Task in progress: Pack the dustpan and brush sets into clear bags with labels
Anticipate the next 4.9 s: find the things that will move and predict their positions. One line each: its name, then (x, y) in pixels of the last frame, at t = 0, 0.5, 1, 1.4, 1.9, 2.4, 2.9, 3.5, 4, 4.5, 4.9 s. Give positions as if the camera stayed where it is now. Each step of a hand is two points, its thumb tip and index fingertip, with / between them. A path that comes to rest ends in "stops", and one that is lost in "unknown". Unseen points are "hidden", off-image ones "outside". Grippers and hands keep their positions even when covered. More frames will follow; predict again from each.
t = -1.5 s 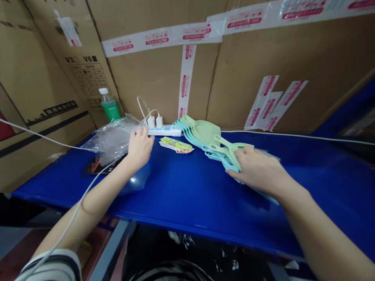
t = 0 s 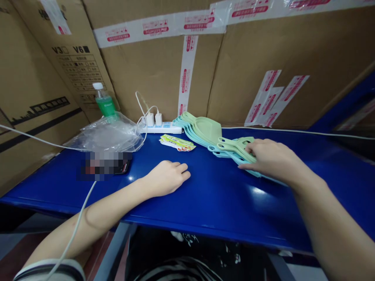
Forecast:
left hand: (182, 179)/(178, 180) (182, 178)/(178, 179) (182, 177)/(178, 179) (181, 178)/(179, 178) (181, 178)/(180, 178) (181, 179)/(179, 179) (181, 178)/(179, 179) (175, 179)/(173, 178) (172, 182)/(168, 184) (172, 178)/(166, 181) (177, 177)/(166, 180)
right hand: (240, 164)/(248, 160) (240, 161)/(249, 163) (242, 164)/(252, 166) (244, 165)/(254, 168) (241, 168)/(254, 172) (233, 157)/(254, 164) (233, 151)/(252, 153) (199, 169)/(206, 179) (185, 174)/(195, 178) (190, 172)/(200, 180) (193, 166)/(197, 173)

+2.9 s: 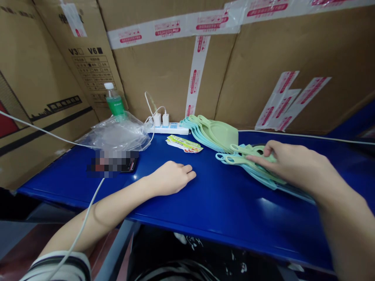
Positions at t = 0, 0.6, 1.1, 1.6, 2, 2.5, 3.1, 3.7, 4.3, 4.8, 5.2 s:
left hand: (188, 180)/(186, 180) (182, 180)/(179, 179) (179, 182)/(174, 185) (179, 179)/(172, 182) (183, 178)/(172, 180) (174, 176)/(172, 181) (179, 174)/(170, 178) (177, 174)/(169, 179) (168, 174)/(168, 180) (172, 173)/(170, 179) (177, 171)/(168, 174)
right hand: (244, 154)/(265, 158) (208, 171)/(214, 182) (192, 175)/(202, 180) (198, 173)/(207, 182) (201, 168)/(204, 175) (203, 171)/(205, 173) (208, 169)/(206, 170) (209, 170)/(201, 167) (211, 170)/(203, 172) (214, 169)/(203, 174) (215, 170)/(204, 174)

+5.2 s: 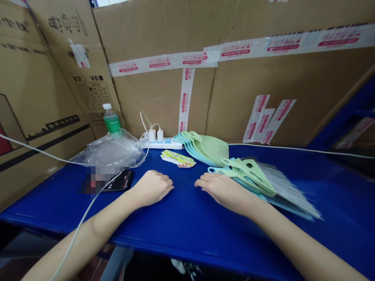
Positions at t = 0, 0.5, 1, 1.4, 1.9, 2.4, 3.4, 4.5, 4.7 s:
green dustpan: (212, 147) (212, 147) (212, 147) (215, 145) (211, 144) (184, 153) (193, 202) stops
green brush with grey bristles: (260, 176) (260, 176) (262, 174) (257, 166) (254, 171) (252, 177) (216, 190) (194, 198) (193, 198)
left hand: (171, 187)/(162, 191) (171, 184)/(168, 186) (191, 162)/(196, 157) (207, 155)/(207, 160) (204, 151)/(205, 156) (180, 171)/(181, 173) (160, 167)/(154, 177) (169, 186)/(171, 192) (168, 188)/(174, 192)
right hand: (208, 185)/(198, 190) (218, 162)/(213, 161) (232, 165)/(230, 165) (225, 166)/(221, 164) (219, 180)/(217, 176) (224, 192)/(220, 187) (182, 200)/(180, 184) (226, 178)/(217, 172) (227, 178)/(222, 175)

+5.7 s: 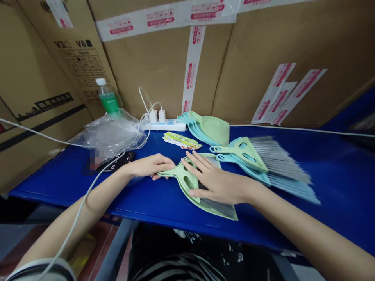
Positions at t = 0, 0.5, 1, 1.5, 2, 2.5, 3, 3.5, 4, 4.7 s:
green dustpan: (200, 187) (199, 188) (196, 194) (197, 194) (191, 184) (191, 178) (191, 179) (191, 180) stops
green brush with grey bristles: (198, 182) (197, 182) (193, 186) (194, 186) (188, 179) (187, 175) (187, 175) (188, 175) stops
yellow-green paper label: hidden hidden (183, 140) (183, 141) (195, 154) (203, 175) (203, 177) (205, 180) stops
left hand: (179, 169)/(173, 177) (177, 170)/(173, 178) (174, 176)/(167, 183) (174, 177)/(166, 182) (170, 169)/(164, 175) (170, 166)/(163, 173) (169, 166)/(163, 173) (169, 166)/(164, 173) stops
right hand: (185, 194)/(179, 161) (184, 195)/(176, 164) (199, 149)/(193, 151) (199, 145)/(196, 151) (208, 167)/(208, 174) (201, 182)/(190, 161) (199, 195)/(190, 158) (200, 169)/(191, 149) (216, 152)/(209, 146) (219, 158)/(209, 151)

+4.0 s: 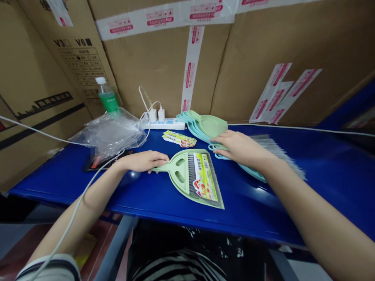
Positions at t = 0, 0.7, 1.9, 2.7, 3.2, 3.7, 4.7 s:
green dustpan: (191, 177) (192, 178) (197, 185) (199, 188) (199, 188) (200, 184) (211, 168)
green brush with grey bristles: (187, 173) (189, 174) (193, 180) (195, 183) (195, 183) (196, 178) (208, 162)
green brush with grey bristles: (252, 149) (250, 149) (261, 152) (266, 155) stops
yellow-green paper label: (204, 177) (204, 177) (204, 177) (213, 189) (214, 189) (216, 185) (228, 171)
clear plastic bag: hidden hidden hidden (114, 133) (114, 134) (114, 136) (156, 161)
left hand: (169, 164)/(165, 172) (171, 165)/(165, 173) (174, 170)/(169, 177) (165, 148)/(164, 157) (133, 137)/(136, 134) (132, 135)/(137, 135) (165, 188)/(175, 194)
right hand: (214, 149)/(208, 144) (217, 156)/(208, 149) (224, 155)/(219, 150) (201, 156)/(199, 161) (203, 156)/(199, 162) (210, 158)/(205, 159) (225, 144)/(221, 147)

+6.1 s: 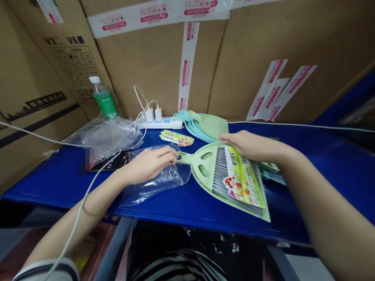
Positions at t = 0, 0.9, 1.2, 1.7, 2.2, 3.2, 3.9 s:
green dustpan: (221, 176) (203, 188) (197, 178) (195, 178) (191, 182) stops
green brush with grey bristles: (215, 169) (199, 180) (195, 171) (192, 172) (188, 175) stops
yellow-green paper label: (242, 177) (222, 188) (215, 179) (214, 181) (213, 184) (208, 182) (203, 179)
clear plastic bag: (155, 176) (169, 168) (169, 168) (165, 170) (164, 173) (167, 175) (170, 175)
left hand: (171, 162)/(174, 168) (180, 173)/(182, 179) (181, 174)/(183, 180) (145, 149)/(149, 148) (153, 154)/(154, 161) (153, 155)/(154, 160) (152, 155)/(149, 167)
right hand: (225, 146)/(225, 152) (212, 155)/(211, 159) (209, 150)/(207, 151) (208, 151)/(206, 148) (204, 152)/(204, 151) (201, 183)/(192, 150) (200, 147)/(192, 148)

